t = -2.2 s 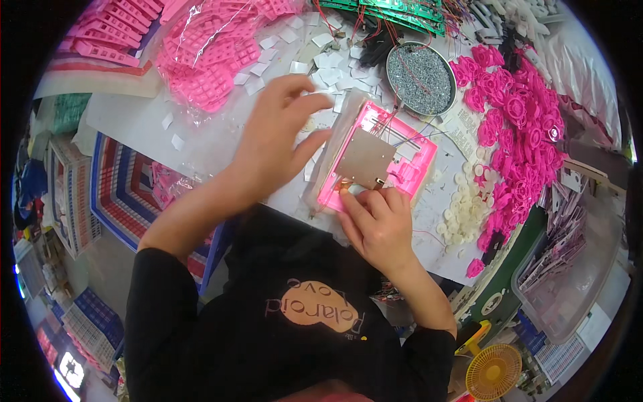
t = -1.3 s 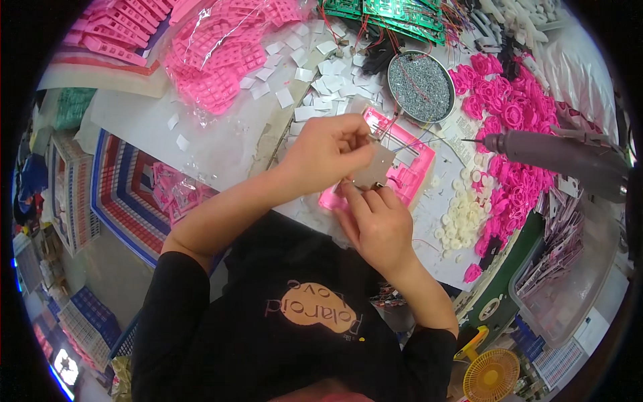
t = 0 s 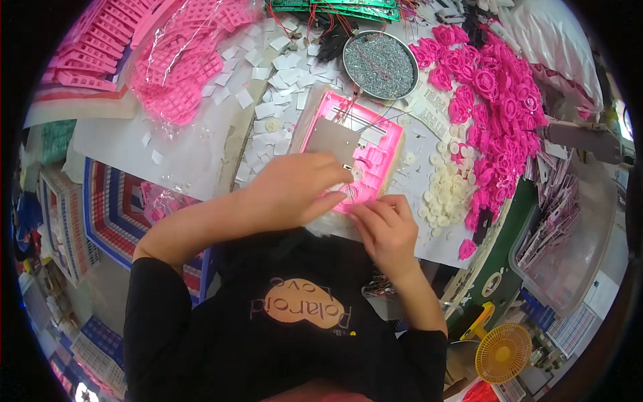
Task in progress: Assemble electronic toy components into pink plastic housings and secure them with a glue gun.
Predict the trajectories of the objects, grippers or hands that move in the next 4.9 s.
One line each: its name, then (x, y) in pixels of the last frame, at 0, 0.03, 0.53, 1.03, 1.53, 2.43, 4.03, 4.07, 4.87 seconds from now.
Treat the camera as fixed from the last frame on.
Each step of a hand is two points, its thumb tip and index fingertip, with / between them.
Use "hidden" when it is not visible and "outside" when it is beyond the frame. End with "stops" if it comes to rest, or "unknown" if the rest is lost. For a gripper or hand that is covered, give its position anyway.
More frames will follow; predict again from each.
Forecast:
pink plastic housing with circuit board: (352, 151) (352, 152) (351, 150) (349, 152) (341, 159) (336, 164) stops
left hand: (337, 197)/(347, 181) (337, 201)/(347, 187) (333, 216)/(342, 206) (326, 229)/(346, 217) (334, 215)/(351, 205) (345, 116)/(354, 81) (344, 113)/(352, 102) (345, 113)/(352, 103) (352, 124)/(355, 121)
right hand: (359, 214)/(361, 201) (358, 216)/(360, 204) (356, 218)/(359, 208) (367, 227)/(360, 209) (360, 128)/(376, 137) (357, 126)/(372, 133) (346, 178)/(330, 162) (360, 160)/(346, 141) (359, 169)/(359, 164)

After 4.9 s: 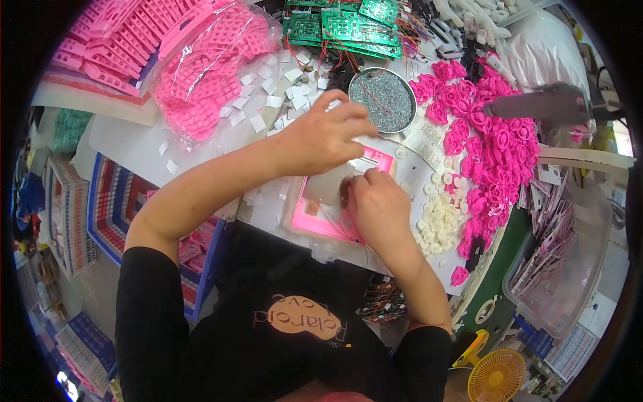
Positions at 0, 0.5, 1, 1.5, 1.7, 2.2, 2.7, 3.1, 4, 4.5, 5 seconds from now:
left hand: (353, 154)/(356, 151) (353, 173)/(355, 168) (354, 166)/(353, 161) (350, 156)/(350, 154) (349, 153)/(349, 151) (351, 154)/(355, 152) (344, 130)/(345, 117) (353, 155)/(363, 139) (344, 160)/(347, 155) (337, 167)/(339, 161) (323, 149)/(324, 146)
right hand: (358, 196)/(358, 191) (358, 198)/(366, 196) (364, 191)/(369, 187) (365, 174)/(366, 167) (368, 187)/(363, 177) (367, 188)/(362, 173) (366, 187)/(363, 171) (362, 154)/(364, 145) (351, 178)/(359, 144) (442, 44)/(463, 49) (419, 91)/(431, 81)

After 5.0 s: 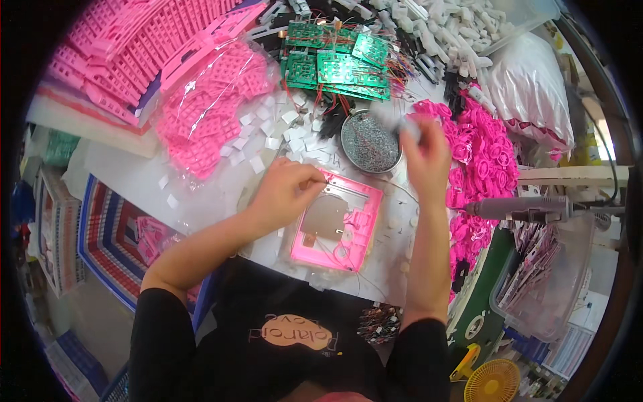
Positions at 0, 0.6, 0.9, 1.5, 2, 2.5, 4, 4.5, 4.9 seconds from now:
gray electric screwdriver: (520, 209) (520, 209) (520, 209) (520, 209) (520, 209) (520, 209) (466, 273) (477, 264) (476, 268)
gray and black plastic component: (398, 121) (341, 213) (344, 214) (334, 219) (329, 220) (340, 218) (356, 220) (342, 218) (345, 216)
left hand: (321, 190)/(321, 187) (330, 202)/(333, 197) (332, 204)/(331, 201) (330, 211)/(325, 204) (333, 207)/(326, 202) (354, 162)/(346, 154) (349, 232)/(351, 219) (334, 207)/(329, 197) (334, 231)/(335, 202)
right hand: (409, 134)/(420, 124) (351, 230)/(356, 202) (351, 231)/(355, 202) (350, 230)/(346, 210) (351, 234)/(350, 210) (484, 198)/(505, 187) (425, 277)/(441, 237) (440, 262)/(460, 224) (441, 265)/(459, 226)

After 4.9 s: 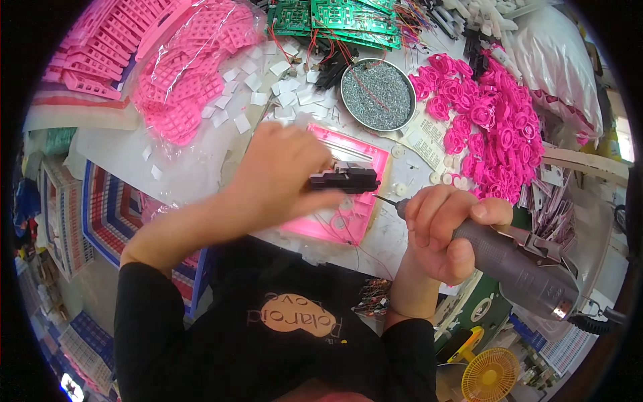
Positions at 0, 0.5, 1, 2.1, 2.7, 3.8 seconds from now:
gray electric screwdriver: (494, 256) (474, 224) (457, 225) (585, 118) (585, 118) (502, 221)
gray and black plastic component: (344, 180) (339, 187) (337, 192) (354, 153) (350, 150) (363, 154)
left hand: (328, 198)/(329, 164) (306, 203)/(312, 177) (308, 207)/(314, 181) (323, 191)/(331, 145) (356, 110)/(355, 102) (356, 181)/(357, 176)
right hand: (454, 258)/(483, 206) (388, 210)/(413, 160) (347, 200)/(369, 169) (368, 145)/(381, 130) (360, 167)/(366, 148) (461, 210)/(474, 168)

